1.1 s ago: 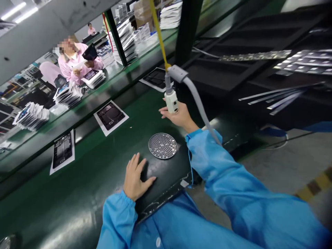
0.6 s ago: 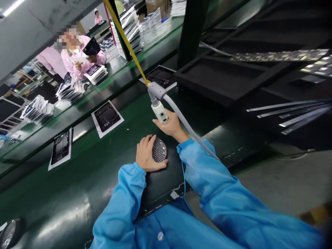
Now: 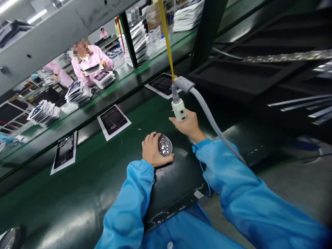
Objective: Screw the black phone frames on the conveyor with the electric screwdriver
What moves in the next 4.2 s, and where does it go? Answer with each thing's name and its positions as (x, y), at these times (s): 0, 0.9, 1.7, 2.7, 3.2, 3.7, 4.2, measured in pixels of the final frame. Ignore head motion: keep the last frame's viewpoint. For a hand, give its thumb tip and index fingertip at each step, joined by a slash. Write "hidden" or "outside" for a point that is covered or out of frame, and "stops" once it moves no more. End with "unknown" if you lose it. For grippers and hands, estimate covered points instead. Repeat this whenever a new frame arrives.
white electric screwdriver: (179, 109) (171, 111) (174, 111) (182, 109) (169, 123) (166, 124) (167, 124)
round perforated metal screw tray: (163, 145) (157, 147) (170, 153) stops
black phone frame on white sheet: (114, 121) (114, 121) (107, 124) (130, 155) stops
left hand: (172, 157)/(161, 134) (150, 137)/(146, 135) (112, 138)/(115, 137) (153, 173)/(152, 171) (149, 172)/(152, 172) (151, 172)/(153, 172) (134, 165)/(135, 164)
right hand: (169, 118)/(173, 114) (162, 121)/(165, 117) (166, 121)/(170, 118) (169, 121)/(171, 115) (151, 135)/(153, 129) (151, 136)/(152, 131) (151, 137)/(153, 132)

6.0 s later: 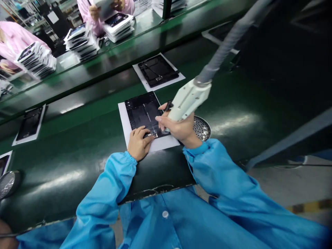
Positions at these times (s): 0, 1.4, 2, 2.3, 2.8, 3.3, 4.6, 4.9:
white electric screwdriver: (189, 100) (218, 84) (205, 86) (203, 86) (175, 105) (165, 117) (193, 109) (180, 115)
black phone frame on white sheet: (146, 118) (147, 119) (147, 120) (147, 120) (145, 118) (146, 118) (123, 117) (90, 87)
left hand: (152, 139)/(154, 138) (153, 143)/(152, 133) (153, 143)/(152, 136) (153, 144)/(151, 136) (152, 143)/(151, 134) (153, 144)/(153, 137) (103, 133)/(99, 140) (68, 106)/(64, 105)
right hand: (157, 117)/(161, 111) (177, 103)/(184, 95) (174, 103)/(179, 97) (172, 103)/(177, 96) (147, 121)/(150, 112) (141, 132)/(144, 125) (163, 122)/(171, 129) (160, 123)/(160, 117)

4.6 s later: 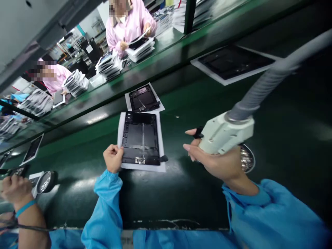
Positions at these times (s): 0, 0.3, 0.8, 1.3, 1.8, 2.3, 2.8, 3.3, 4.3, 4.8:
white electric screwdriver: (226, 133) (207, 138) (203, 140) (189, 138) (223, 126) (257, 105) (247, 104) (243, 105) (272, 103) (274, 102)
black phone frame on white sheet: (141, 139) (112, 111) (109, 114) stops
black phone frame on white sheet: (144, 99) (144, 99) (144, 99) (142, 95) (166, 125) (168, 141) (171, 143) (172, 143) (169, 144) (165, 145)
left hand: (121, 147)/(118, 153) (95, 120)/(92, 120) (125, 125)/(124, 123) (139, 114)/(140, 112) (161, 150)/(165, 149) (169, 168)/(170, 167) (158, 155)/(155, 149) (160, 155)/(156, 151) (169, 164)/(168, 164) (167, 164)/(167, 165)
right hand: (185, 144)/(195, 154) (182, 144)/(182, 137) (179, 147)/(182, 147) (178, 144)/(177, 141) (192, 137)/(201, 140) (208, 120)/(216, 115) (206, 119)/(212, 114) (205, 119)/(210, 115) (210, 122)/(215, 116) (210, 124)/(216, 117)

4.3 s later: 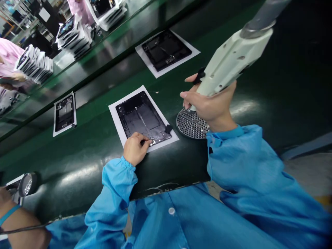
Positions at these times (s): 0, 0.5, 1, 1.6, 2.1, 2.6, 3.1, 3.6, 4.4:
white electric screwdriver: (233, 62) (235, 61) (233, 62) (172, 99) (167, 108) (167, 106) (216, 64) (212, 67) (170, 105)
black phone frame on white sheet: (143, 120) (141, 122) (139, 122) (136, 119) (134, 118) (134, 117) (139, 117) (139, 117) (137, 119)
left hand: (150, 141)/(149, 142) (148, 142)/(148, 143) (148, 148)/(152, 144) (151, 141)/(156, 135) (152, 141)/(157, 135) (150, 141)/(155, 136) (148, 143)/(153, 139) (148, 143)/(154, 138) (151, 143)/(152, 137)
right hand: (182, 93)/(186, 85) (182, 95)/(187, 86) (183, 95)/(189, 86) (145, 120)/(148, 116) (144, 125)/(148, 125) (143, 125)/(145, 112) (173, 91)/(182, 84) (174, 92)/(179, 85) (140, 128)/(143, 118)

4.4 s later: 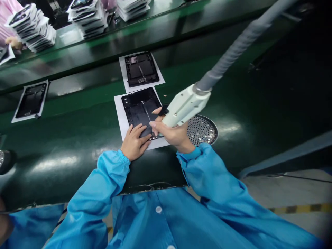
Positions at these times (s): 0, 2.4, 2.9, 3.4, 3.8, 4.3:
white electric screwdriver: (186, 107) (181, 113) (178, 115) (177, 113) (179, 112) (176, 109)
black phone frame on white sheet: (145, 114) (138, 116) (138, 116) (138, 116) (144, 115) (143, 115)
left hand: (150, 141)/(151, 136) (192, 118)/(185, 95) (189, 120)/(188, 101) (179, 120)/(174, 101) (148, 130)/(147, 122) (150, 132)/(149, 123)

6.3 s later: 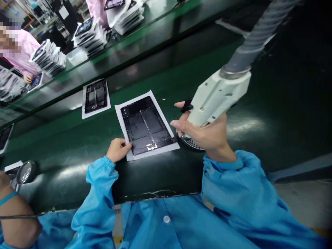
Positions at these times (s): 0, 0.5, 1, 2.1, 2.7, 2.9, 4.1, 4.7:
white electric screwdriver: (218, 97) (181, 114) (179, 116) (186, 113) (193, 112) (179, 111) (236, 87) (223, 89)
black phone frame on white sheet: (146, 125) (135, 74) (135, 70) (117, 79) (108, 78) stops
black phone frame on white sheet: (96, 96) (96, 96) (88, 94) (79, 104) (79, 105) (73, 106) (147, 125) (150, 124)
left hand: (131, 143)/(127, 149) (113, 92)/(107, 90) (96, 111)/(97, 108) (108, 96)/(107, 97) (89, 118)/(87, 115) (83, 118)/(86, 117) (163, 156)/(158, 151) (156, 154)/(157, 151)
right hand: (169, 123)/(177, 110) (160, 125)/(172, 128) (160, 126)/(165, 124) (162, 125)/(173, 130) (162, 124)/(173, 129) (159, 123)/(168, 125) (186, 107)/(196, 103) (184, 105)/(189, 98)

